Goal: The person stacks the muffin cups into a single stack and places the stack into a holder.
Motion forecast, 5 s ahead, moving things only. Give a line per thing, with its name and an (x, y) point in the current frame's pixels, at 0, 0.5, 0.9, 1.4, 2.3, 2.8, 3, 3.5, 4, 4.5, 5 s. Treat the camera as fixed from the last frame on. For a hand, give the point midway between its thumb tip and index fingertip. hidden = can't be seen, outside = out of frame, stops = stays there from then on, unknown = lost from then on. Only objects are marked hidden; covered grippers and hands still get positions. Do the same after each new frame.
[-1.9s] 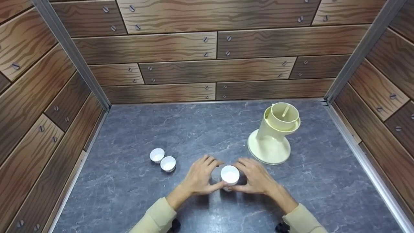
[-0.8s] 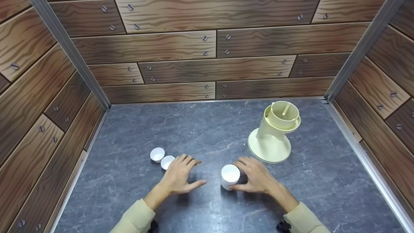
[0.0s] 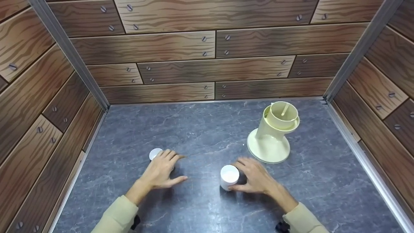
white muffin cup: (167, 163) (167, 163) (167, 163) (168, 164) (168, 164) (169, 164) (169, 164) (172, 166) (181, 168) (189, 171) (196, 171)
left hand: (193, 168) (185, 164) (181, 164) (178, 164) (177, 164) (178, 165) (178, 165) (181, 168) (190, 169) (198, 171) (204, 172)

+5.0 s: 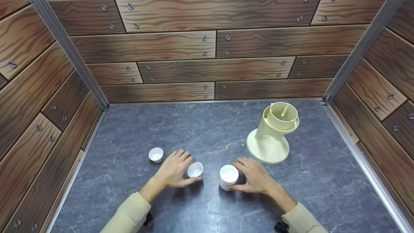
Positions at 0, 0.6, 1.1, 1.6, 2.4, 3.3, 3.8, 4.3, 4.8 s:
white muffin cup: (195, 170) (202, 170) (205, 170) (209, 169) (217, 170) (223, 170) (226, 171) stops
left hand: (204, 172) (210, 172) (213, 172) (217, 171) (224, 172) (230, 172) (234, 173) stops

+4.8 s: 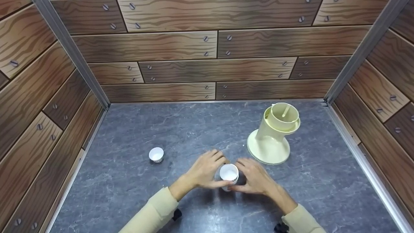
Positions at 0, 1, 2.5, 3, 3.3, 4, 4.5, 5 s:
left hand: (236, 175) (236, 176) (227, 174) (214, 171) (207, 169) (190, 162) (179, 158) (173, 156)

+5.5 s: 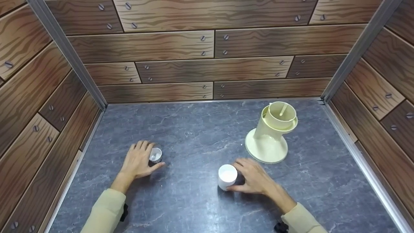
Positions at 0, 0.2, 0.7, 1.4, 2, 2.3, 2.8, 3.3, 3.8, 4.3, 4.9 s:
white muffin cup: (155, 155) (155, 155) (155, 155) (155, 154) (155, 155) (155, 155) (155, 157) (160, 158) (166, 158) (174, 160) (184, 163)
left hand: (168, 155) (167, 155) (165, 156) (165, 157) (165, 157) (164, 157) (163, 158) (168, 160) (174, 160) (183, 162) (192, 165)

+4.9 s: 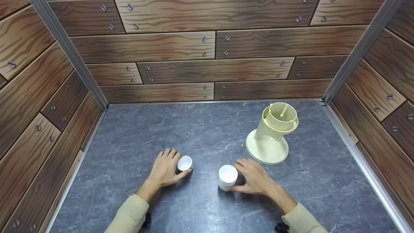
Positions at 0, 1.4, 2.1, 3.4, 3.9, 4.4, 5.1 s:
white muffin cup: (185, 164) (204, 165) (209, 166) (223, 168) (225, 170) (227, 172) (228, 172)
left hand: (192, 165) (211, 167) (217, 167) (229, 170) (232, 171) stops

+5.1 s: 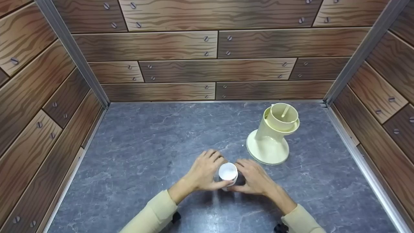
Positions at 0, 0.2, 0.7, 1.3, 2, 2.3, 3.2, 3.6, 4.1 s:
stack of white muffin cups: (228, 179) (228, 179) (228, 178) (227, 177) (227, 176) (226, 176) (229, 174) (231, 170) (236, 165)
right hand: (234, 180) (234, 180) (234, 180) (233, 181) (233, 181) (232, 181) (235, 178) (238, 176) (243, 172)

